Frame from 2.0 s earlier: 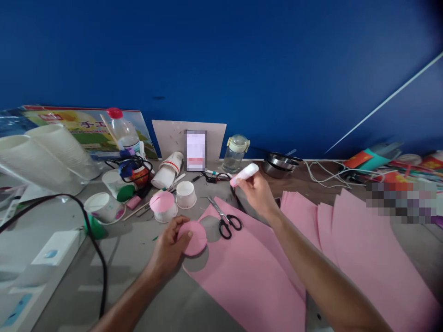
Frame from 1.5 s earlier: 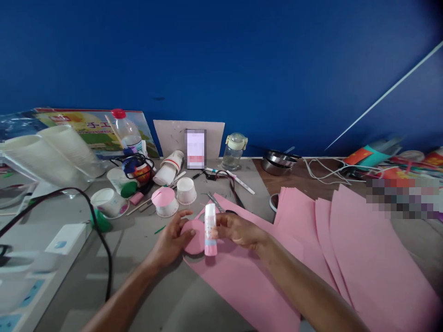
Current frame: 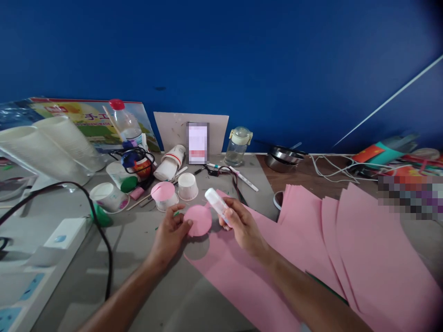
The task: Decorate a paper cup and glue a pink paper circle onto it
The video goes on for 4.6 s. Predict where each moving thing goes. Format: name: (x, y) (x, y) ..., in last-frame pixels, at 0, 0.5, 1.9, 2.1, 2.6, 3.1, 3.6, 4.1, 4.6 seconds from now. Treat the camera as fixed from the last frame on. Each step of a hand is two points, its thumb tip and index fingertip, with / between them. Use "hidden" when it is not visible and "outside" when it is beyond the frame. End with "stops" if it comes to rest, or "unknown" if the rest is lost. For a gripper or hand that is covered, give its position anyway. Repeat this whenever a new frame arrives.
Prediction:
white and pink glue stick: (219, 207) (228, 197) (215, 239) (211, 243) (218, 237) (217, 239) (222, 233) (219, 241) (220, 241)
pink paper circle: (198, 220) (202, 226) (200, 232) stops
left hand: (194, 218)/(187, 208) (197, 231)/(201, 232) (191, 235)/(198, 224) (190, 234)/(198, 224) (191, 234)/(198, 224) (192, 234)/(198, 224) (191, 229)/(200, 226) (193, 229)/(201, 206) (193, 230)/(200, 205)
right hand: (227, 208)/(217, 204) (229, 213)/(224, 190) (223, 244)/(206, 233) (221, 247)/(203, 238) (224, 241)/(209, 231) (222, 243)/(207, 234) (227, 238)/(214, 227) (223, 244)/(209, 237) (224, 247)/(208, 238)

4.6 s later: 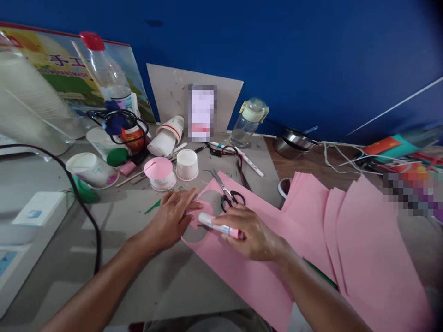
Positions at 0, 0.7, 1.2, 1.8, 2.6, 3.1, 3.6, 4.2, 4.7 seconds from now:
white and pink glue stick: (221, 227) (218, 229) (222, 231) (219, 221) (217, 224) (243, 187) (256, 178) (234, 158) (237, 157)
left hand: (191, 213)/(200, 187) (192, 213)/(200, 185) (191, 212)/(200, 186) (191, 212)/(200, 186) (191, 212)/(198, 186) (190, 209)/(199, 191) (189, 206)/(195, 196) (189, 208)/(195, 203) (189, 208)/(194, 204)
right hand: (225, 232)/(208, 223) (223, 234)/(206, 228) (224, 235)/(209, 228) (223, 229)/(208, 219) (222, 231)/(206, 223) (262, 187)/(247, 180) (246, 189)/(248, 181) (233, 166)/(233, 161) (241, 177)/(235, 170)

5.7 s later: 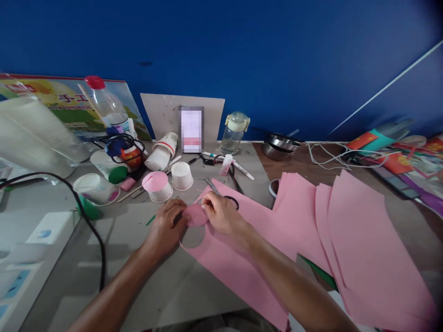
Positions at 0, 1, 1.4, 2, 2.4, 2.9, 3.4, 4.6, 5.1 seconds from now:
pink paper circle: (195, 215) (191, 201) (190, 202) (188, 201) (186, 201) (184, 201) (188, 200) stops
left hand: (187, 213)/(189, 214) (188, 210)/(185, 208) (188, 209)/(184, 210) (184, 207)/(180, 211) (185, 208)/(179, 208) (184, 207)/(178, 207) (191, 212)/(190, 209) stops
right hand: (206, 205)/(203, 209) (207, 203)/(212, 213) (206, 205)/(214, 213) (200, 209)/(209, 217) (196, 212)/(206, 219) (189, 214)/(194, 215) (194, 210)/(196, 215) (189, 210)/(196, 217) (190, 211)/(194, 213)

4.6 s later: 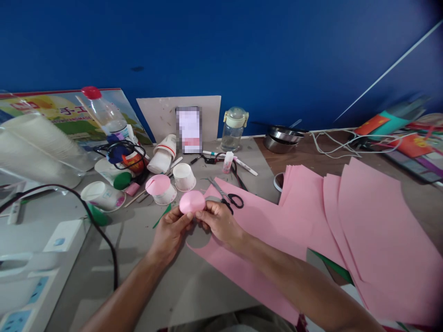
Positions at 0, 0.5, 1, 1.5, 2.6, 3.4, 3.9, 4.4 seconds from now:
left hand: (195, 213)/(195, 207) (194, 211)/(193, 209) (192, 210)/(191, 209) (190, 212)/(192, 212) (197, 213)/(194, 210) (187, 211)/(184, 213) (188, 212)/(189, 208) (187, 210)/(182, 195)
right hand: (193, 211)/(200, 218) (194, 213)/(198, 213) (201, 207)/(199, 214) (193, 211)/(201, 215) (192, 209)/(202, 215) (196, 207)/(200, 210) (204, 198)/(211, 202) (191, 227)/(192, 188)

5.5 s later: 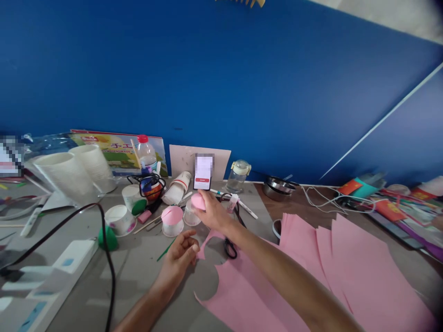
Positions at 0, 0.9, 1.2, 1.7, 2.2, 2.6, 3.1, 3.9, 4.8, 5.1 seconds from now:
white and pink glue stick: (233, 203) (233, 203) (233, 203) (233, 203) (233, 203) (233, 203) (232, 203) (227, 201) (216, 204) (221, 210)
pink paper circle: (199, 200) (203, 209) (207, 230) (202, 238) (210, 250) (218, 261) stops
white paper cup: (192, 214) (199, 222) (197, 247) (194, 253) (197, 247) (191, 241) (188, 241) (194, 240) (199, 248) (196, 244)
left hand: (200, 242)/(198, 233) (197, 240)/(190, 228) (180, 229)/(198, 229) (188, 232)/(203, 238) (185, 231)/(203, 235) (177, 230)/(196, 230) (174, 230)/(194, 230) (180, 229)/(190, 225) (205, 260)/(194, 228) (204, 252)/(197, 231)
right hand: (194, 208)/(196, 190) (200, 223)/(195, 196) (203, 250)/(192, 212) (199, 261)/(183, 222) (199, 263)/(190, 214) (222, 230)/(219, 218) (232, 214)/(234, 208) (236, 197)/(233, 193) (233, 203)/(230, 208) (236, 205)/(234, 202)

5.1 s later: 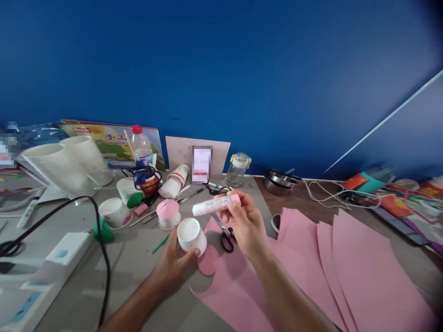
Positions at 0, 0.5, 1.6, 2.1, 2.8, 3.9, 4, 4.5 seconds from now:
white and pink glue stick: (216, 205) (207, 210) (207, 218) (204, 220) (214, 212) (206, 223) (209, 222) (211, 221)
white paper cup: (192, 238) (194, 240) (196, 246) (196, 247) (195, 245) (188, 233) (188, 233) (195, 241)
left hand: (200, 247)/(192, 225) (202, 251)/(196, 227) (201, 255)/(200, 227) (202, 256)/(199, 226) (200, 253)/(199, 232) (194, 240)/(189, 224) (194, 240)/(189, 224) (198, 249)/(198, 229)
right hand: (232, 199)/(230, 197) (221, 209)/(217, 201) (214, 217)/(215, 202) (211, 220)/(212, 204) (219, 212)/(219, 199) (208, 222)/(210, 213) (212, 220)/(214, 211) (215, 220)/(215, 203)

